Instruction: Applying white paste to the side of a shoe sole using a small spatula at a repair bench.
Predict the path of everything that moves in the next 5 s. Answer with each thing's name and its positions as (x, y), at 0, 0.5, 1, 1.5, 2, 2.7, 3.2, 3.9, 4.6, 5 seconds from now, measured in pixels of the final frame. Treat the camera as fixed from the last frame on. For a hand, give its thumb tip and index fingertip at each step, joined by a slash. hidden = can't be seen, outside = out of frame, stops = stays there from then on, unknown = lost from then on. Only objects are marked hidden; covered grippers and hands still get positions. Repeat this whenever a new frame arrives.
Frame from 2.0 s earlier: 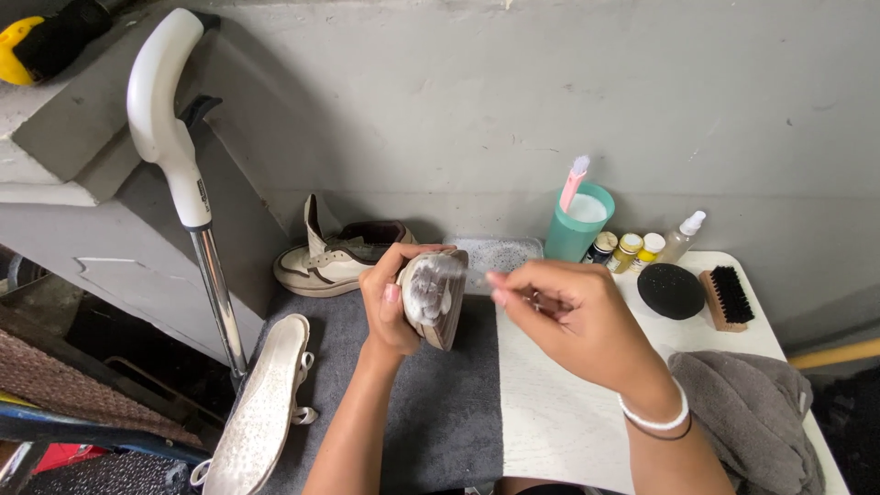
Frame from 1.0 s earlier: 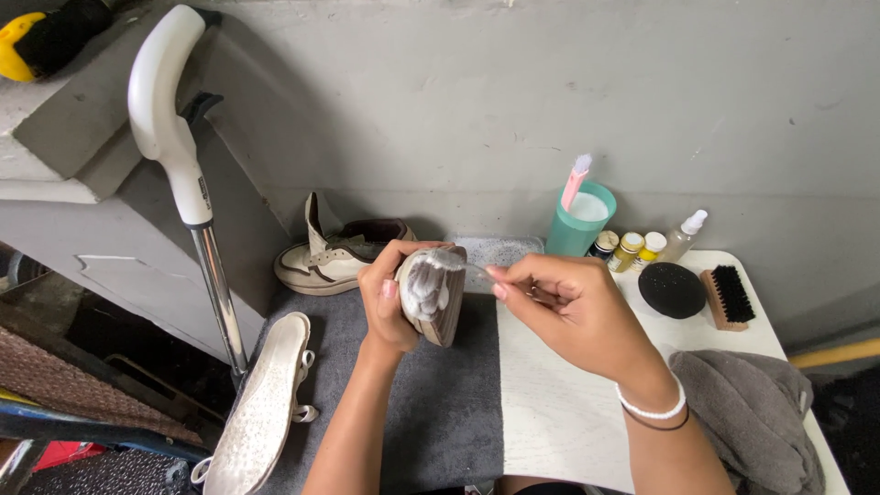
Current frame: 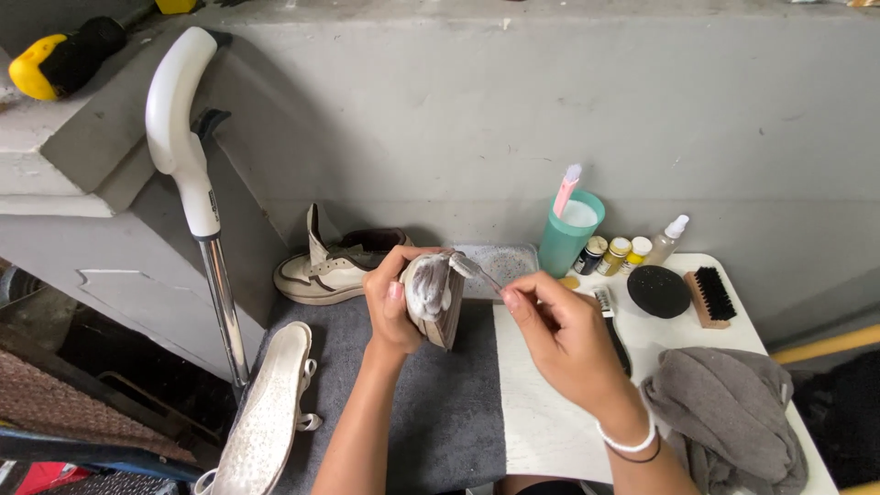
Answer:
cream sneaker with brown sole: (433, 296) (428, 305) (412, 303) (441, 308) (453, 306) (439, 312) (451, 355) (475, 362) (437, 340) (435, 341)
small clear toothbrush: (488, 281) (499, 307) (479, 316) (457, 289) (475, 304) (512, 272) (518, 324) (534, 358) (496, 332) (475, 348)
left hand: (398, 282)/(440, 259) (389, 299)/(435, 267) (361, 291)/(397, 254) (396, 285)/(440, 261) (408, 280)/(447, 263) (395, 293)/(441, 267) (415, 375)/(449, 312) (457, 391)/(474, 320) (390, 349)/(433, 299) (388, 348)/(431, 299)
right hand: (511, 299)/(507, 310) (519, 337)/(521, 358) (503, 333)/(492, 349) (492, 270)/(501, 297) (503, 285)/(546, 316) (538, 280)/(533, 310) (548, 330)/(551, 377) (566, 363)/(586, 419) (514, 342)/(511, 382) (495, 358)/(493, 404)

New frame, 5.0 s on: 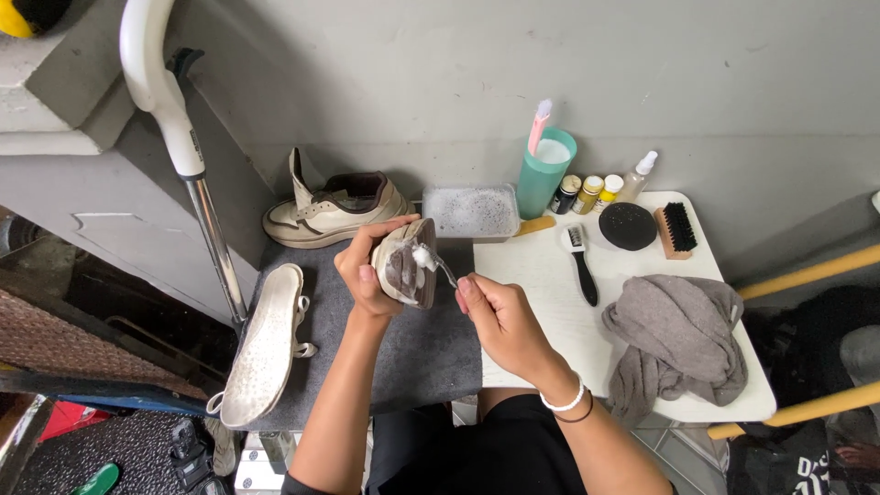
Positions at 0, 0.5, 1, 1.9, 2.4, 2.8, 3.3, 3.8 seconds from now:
cream sneaker with brown sole: (408, 264) (404, 257) (405, 260) (405, 258) (408, 258) (406, 258) (406, 255) (416, 232)
small clear toothbrush: (445, 271) (441, 306) (507, 245) (517, 244) (526, 240) (533, 252) (533, 242) (505, 186)
left hand: (364, 269)/(406, 229) (359, 260)/(399, 226) (360, 268)/(403, 224) (361, 267)/(403, 225) (365, 268)/(405, 225) (359, 266)/(400, 225) (361, 260)/(402, 222) (373, 219)/(417, 200)
right hand: (463, 278)/(463, 319) (458, 316)/(469, 354) (516, 257)/(507, 262) (527, 257)/(523, 259) (536, 252)/(528, 257) (552, 269)/(539, 273) (551, 261)/(546, 263) (533, 201)/(516, 192)

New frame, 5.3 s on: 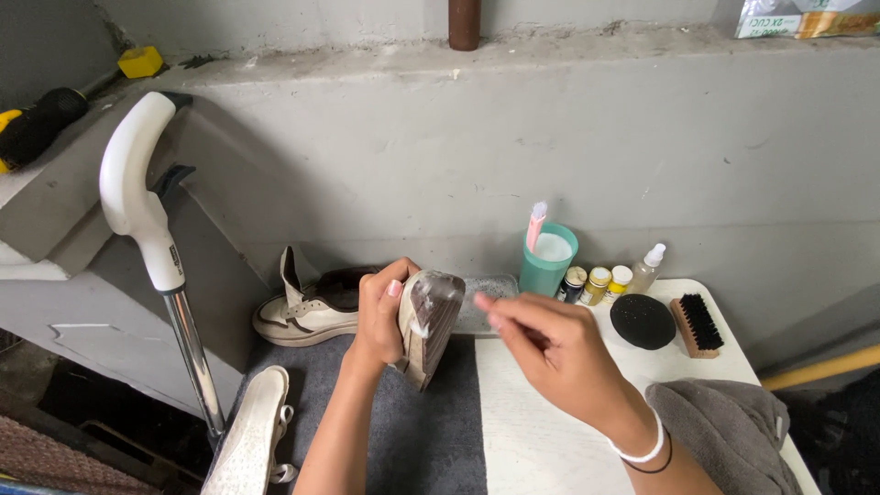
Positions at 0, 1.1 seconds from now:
small clear toothbrush: (465, 297) (506, 290)
right hand: (495, 322)/(476, 302) (524, 301)/(514, 304)

